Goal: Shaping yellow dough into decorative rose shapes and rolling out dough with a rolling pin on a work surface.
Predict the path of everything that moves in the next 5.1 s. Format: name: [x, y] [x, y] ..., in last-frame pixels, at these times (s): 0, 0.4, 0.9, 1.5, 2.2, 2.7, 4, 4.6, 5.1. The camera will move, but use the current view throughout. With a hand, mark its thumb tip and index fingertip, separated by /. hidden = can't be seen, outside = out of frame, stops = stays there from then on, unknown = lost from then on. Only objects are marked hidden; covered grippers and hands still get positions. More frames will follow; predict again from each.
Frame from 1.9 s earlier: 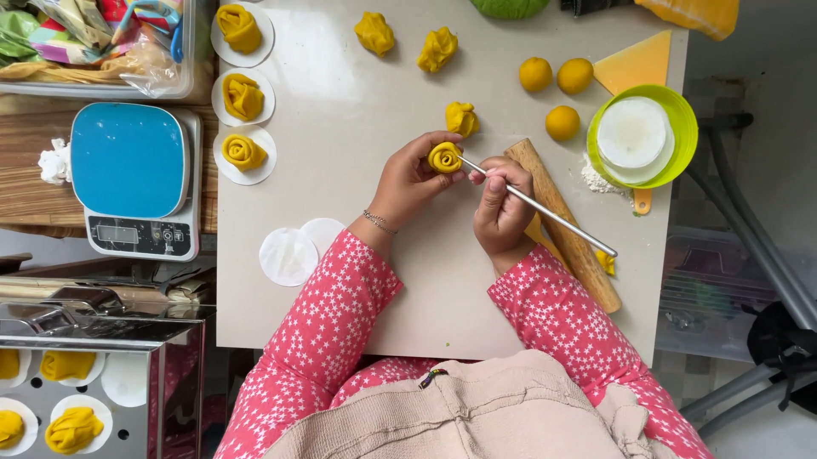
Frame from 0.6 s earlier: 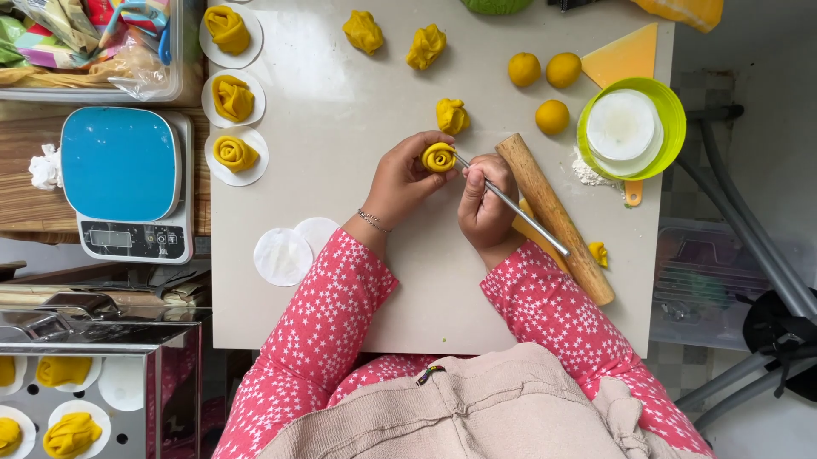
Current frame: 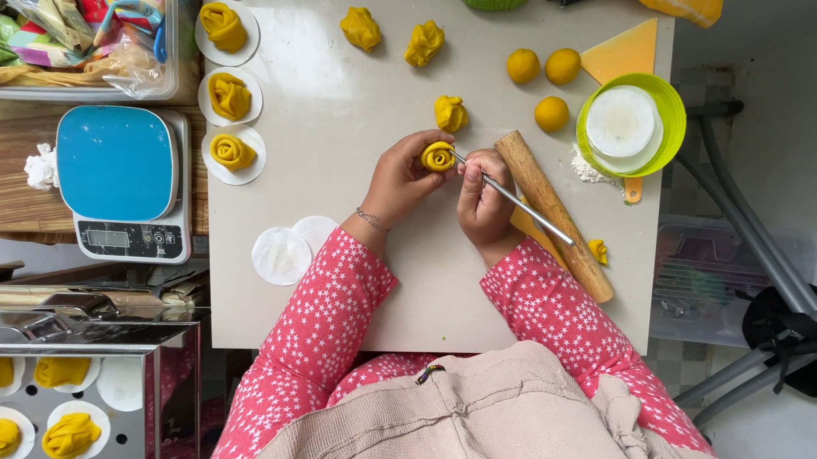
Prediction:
thin metal stick: [512, 196] [518, 194] [515, 194] [522, 195] [529, 191] [528, 192] [532, 188] [536, 186] [528, 192]
right hand: [473, 168]/[464, 165] [480, 168]/[470, 166] [482, 167]/[470, 167] [484, 171]/[472, 169] [489, 167]/[476, 169] [489, 166]/[474, 169] [491, 166]/[475, 167] [495, 165]/[478, 166] [486, 169]/[471, 167]

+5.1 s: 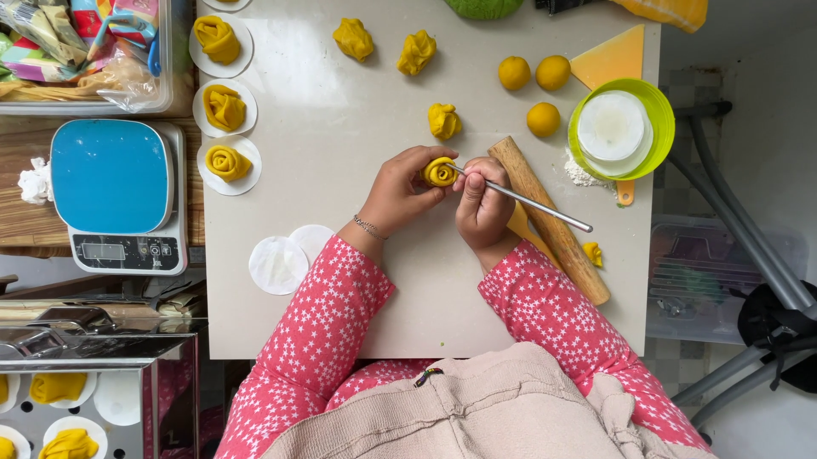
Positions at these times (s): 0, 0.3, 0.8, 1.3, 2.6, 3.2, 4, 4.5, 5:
thin metal stick: [521, 198] [518, 199] [513, 196] [512, 197] [517, 200] [514, 202] [507, 207] [500, 211] [523, 209]
right hand: [479, 176]/[464, 174] [479, 175]/[465, 173] [475, 173]/[464, 170] [474, 172]/[463, 168] [477, 178]/[459, 178] [476, 181]/[459, 181] [469, 187]/[454, 185] [463, 192]/[448, 189] [491, 186]/[471, 182]

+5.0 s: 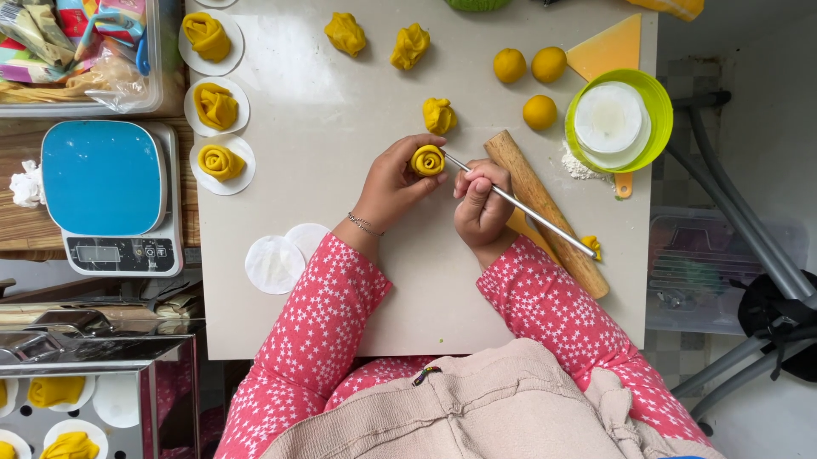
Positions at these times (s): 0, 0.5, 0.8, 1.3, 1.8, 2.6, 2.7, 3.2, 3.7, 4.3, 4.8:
right hand: [486, 182]/[466, 178] [478, 179]/[460, 182] [471, 177]/[454, 177] [468, 175]/[453, 175] [470, 177]/[455, 177] [469, 176]/[454, 180] [468, 179]/[451, 183] [481, 182]/[460, 182] [473, 180]/[455, 183] [467, 183]/[450, 185] [463, 181]/[447, 185]

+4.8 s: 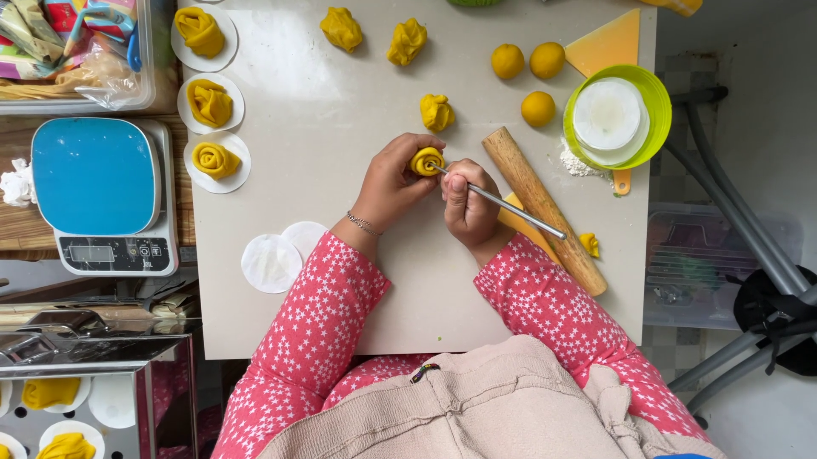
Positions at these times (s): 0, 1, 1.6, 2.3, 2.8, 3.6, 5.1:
yellow dough rose: [426, 162] [425, 161] [426, 161] [426, 162] [427, 161] [427, 165] [441, 226]
thin metal stick: [500, 201] [507, 205] [506, 201] [506, 200] [505, 200] [507, 205] [545, 302]
left hand: [440, 176]/[441, 145] [442, 175]/[439, 143] [441, 175]/[440, 145] [441, 176]/[438, 144] [440, 175]/[439, 142] [442, 178]/[442, 150] [460, 252]/[427, 210]
right hand: [460, 178]/[445, 182] [468, 178]/[452, 180] [466, 177]/[448, 182] [469, 174]/[451, 177] [468, 176]/[451, 178] [469, 179]/[450, 175] [544, 283]/[515, 261]

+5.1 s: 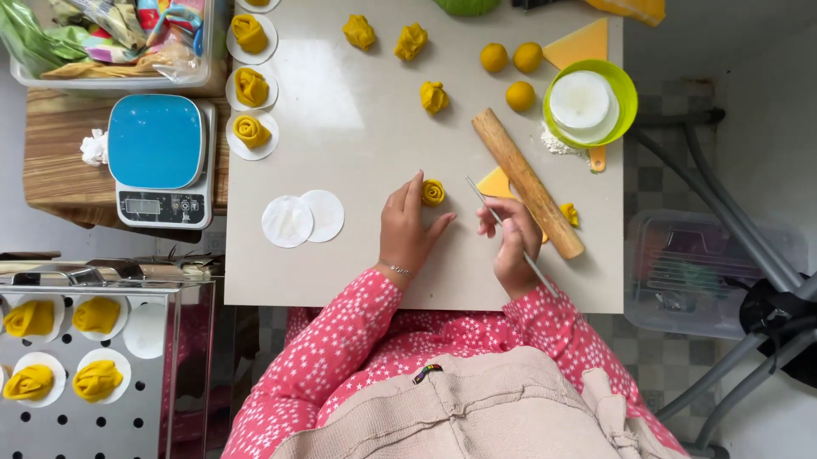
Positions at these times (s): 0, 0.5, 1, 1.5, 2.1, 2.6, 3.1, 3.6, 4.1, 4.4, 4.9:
yellow dough rose: [433, 193] [435, 210] [437, 216] stops
thin metal stick: [511, 236] [523, 251] [491, 258] [478, 278] [469, 261] [479, 262] [484, 235] [456, 192] [444, 176] stops
small orange plastic scraper: [509, 200] [509, 200] [509, 200] [509, 200] [509, 200] [509, 200] [509, 200] [509, 200] [512, 210] [514, 244] [513, 258]
white paper circle: [320, 215] [320, 215] [320, 215] [320, 215] [320, 215] [320, 215] [320, 215] [323, 217] [355, 211] [377, 220] [392, 232]
left hand: [448, 214]/[420, 173] [442, 230]/[432, 200] [436, 242]/[433, 201] [424, 226]/[432, 205] [438, 237]/[435, 206] [421, 225]/[422, 195] [415, 225]/[419, 203] [372, 249]/[343, 225] [387, 260]/[378, 235] [384, 262]/[391, 257] [394, 265]/[401, 264]
right hand: [509, 217]/[488, 204] [546, 248]/[513, 240] [529, 253]/[514, 252] [481, 271]/[474, 266] [476, 255]/[479, 255] [487, 255]/[489, 257] [494, 247]/[491, 233] [471, 209]/[463, 198] [506, 257]/[511, 237] [515, 276]/[518, 260] [519, 281]/[532, 271]

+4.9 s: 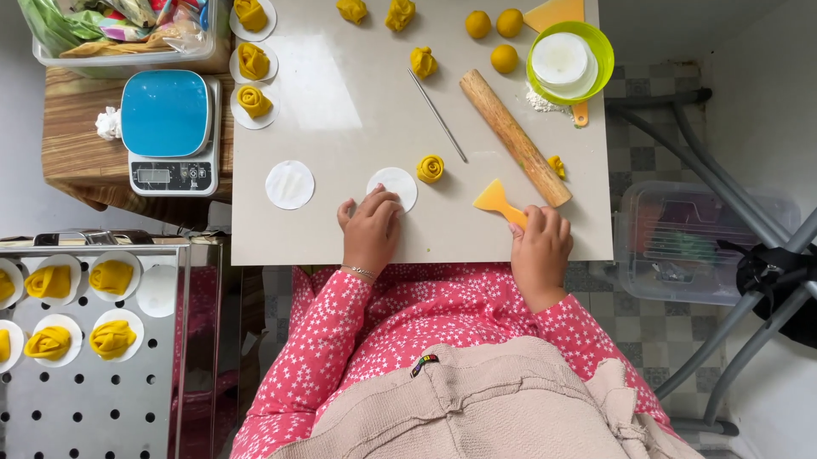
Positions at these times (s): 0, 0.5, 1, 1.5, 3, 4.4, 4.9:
yellow dough rose: [430, 168] [430, 168] [430, 168] [433, 168] [428, 166] [469, 187] [451, 179]
small orange plastic scraper: [511, 213] [505, 193] [512, 173] [509, 172] [470, 165] [509, 185] [494, 177]
left hand: [393, 213]/[400, 211] [398, 208]/[409, 201] [447, 186]/[421, 140] [441, 182]/[431, 151] [430, 181]/[423, 153] [474, 204]/[468, 172] [457, 194]/[449, 161]
right hand: [515, 224]/[527, 213] [516, 206]/[526, 188] [529, 166]/[536, 159] [523, 164]/[542, 152] [489, 157]/[497, 150] [532, 171]/[539, 164] [516, 163]/[523, 154]

